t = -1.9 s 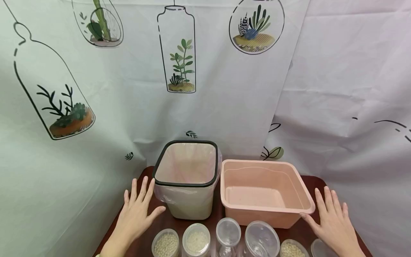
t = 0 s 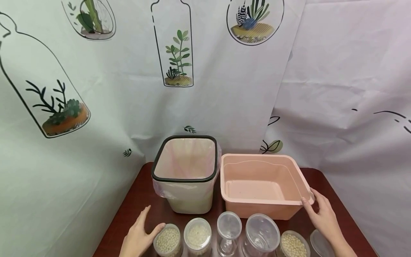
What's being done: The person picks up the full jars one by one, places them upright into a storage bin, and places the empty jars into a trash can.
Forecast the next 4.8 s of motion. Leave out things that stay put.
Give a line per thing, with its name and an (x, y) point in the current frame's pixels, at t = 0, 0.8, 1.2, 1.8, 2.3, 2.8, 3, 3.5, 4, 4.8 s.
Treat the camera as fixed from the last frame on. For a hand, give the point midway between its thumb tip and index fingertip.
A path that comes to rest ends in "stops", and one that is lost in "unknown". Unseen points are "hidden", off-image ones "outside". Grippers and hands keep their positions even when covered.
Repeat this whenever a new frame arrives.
clear jar of soybeans: (168, 241) (168, 241) (170, 239) (168, 239) (166, 232) (163, 219) (165, 215) (179, 210) (195, 206) (221, 192)
left hand: (152, 218) (164, 237) (167, 240) (165, 240) (161, 231) (157, 217) (160, 214) (174, 210) (191, 206) (218, 192)

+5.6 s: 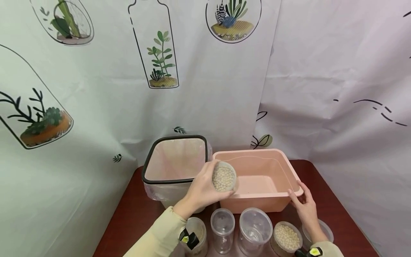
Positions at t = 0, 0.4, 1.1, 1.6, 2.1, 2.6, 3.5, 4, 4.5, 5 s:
clear jar of soybeans: (224, 178) (230, 178) (235, 176) (236, 176) (233, 176) (233, 181) (234, 186) stops
left hand: (225, 178) (230, 178) (234, 176) (235, 173) (232, 173) (234, 181) (235, 181) (234, 176) (232, 176) (225, 183)

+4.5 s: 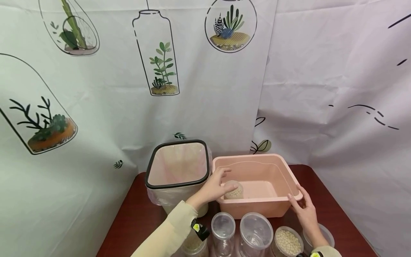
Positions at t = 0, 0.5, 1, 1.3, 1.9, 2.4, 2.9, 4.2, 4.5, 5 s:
tall clear jar of rice: (195, 245) (195, 245) (195, 245) (195, 245) (195, 245) (194, 238) (194, 237) (195, 226) (195, 220) (197, 209)
left hand: (232, 179) (225, 186) (214, 200) (210, 215) (198, 230) (195, 242) (196, 243) (196, 226) (197, 220) (198, 208)

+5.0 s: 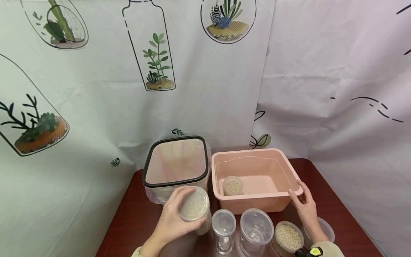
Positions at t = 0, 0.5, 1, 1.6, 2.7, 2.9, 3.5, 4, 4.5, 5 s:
tall clear jar of rice: (196, 210) (205, 199) (216, 188) (232, 183) (249, 171) (250, 171) (258, 173) (263, 177) (262, 182) (257, 185)
left hand: (197, 207) (207, 196) (218, 184) (236, 179) (252, 163) (254, 164) (260, 167) (268, 173) (265, 182) (265, 178)

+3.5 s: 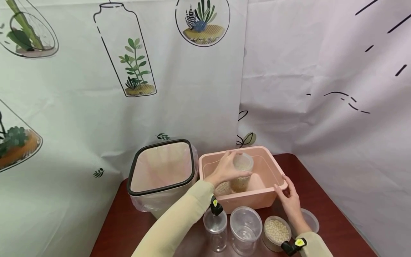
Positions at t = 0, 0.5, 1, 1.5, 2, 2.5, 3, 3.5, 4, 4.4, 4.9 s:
tall clear jar of rice: (242, 171) (249, 175) (249, 180) (243, 185) stops
left hand: (245, 165) (253, 171) (251, 180) (250, 176) (255, 171) (274, 200) (293, 229) (298, 235) (297, 236) (291, 234) (284, 233)
right hand: (279, 182) (279, 182) (279, 182) (279, 182) (279, 182) (279, 182) (280, 183) (289, 184) (313, 190) (323, 195) (323, 198)

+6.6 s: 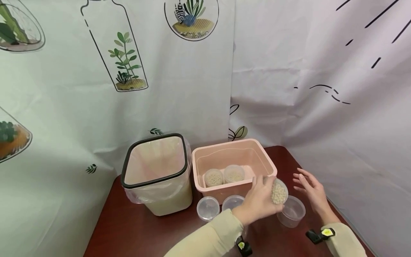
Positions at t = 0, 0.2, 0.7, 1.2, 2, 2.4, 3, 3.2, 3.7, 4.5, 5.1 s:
short clear jar of soybeans: (276, 193) (273, 182) (263, 166) (260, 160) (263, 162) (259, 164) (256, 167) (248, 172) stops
left hand: (279, 194) (276, 184) (265, 167) (261, 160) (259, 159) (261, 165) (259, 165) (261, 163) (260, 164) (240, 173) (213, 177)
right hand: (299, 175) (294, 172) (278, 171) (272, 171) (272, 172) (271, 172) (271, 171) (271, 171) (271, 171) (278, 171) (287, 182)

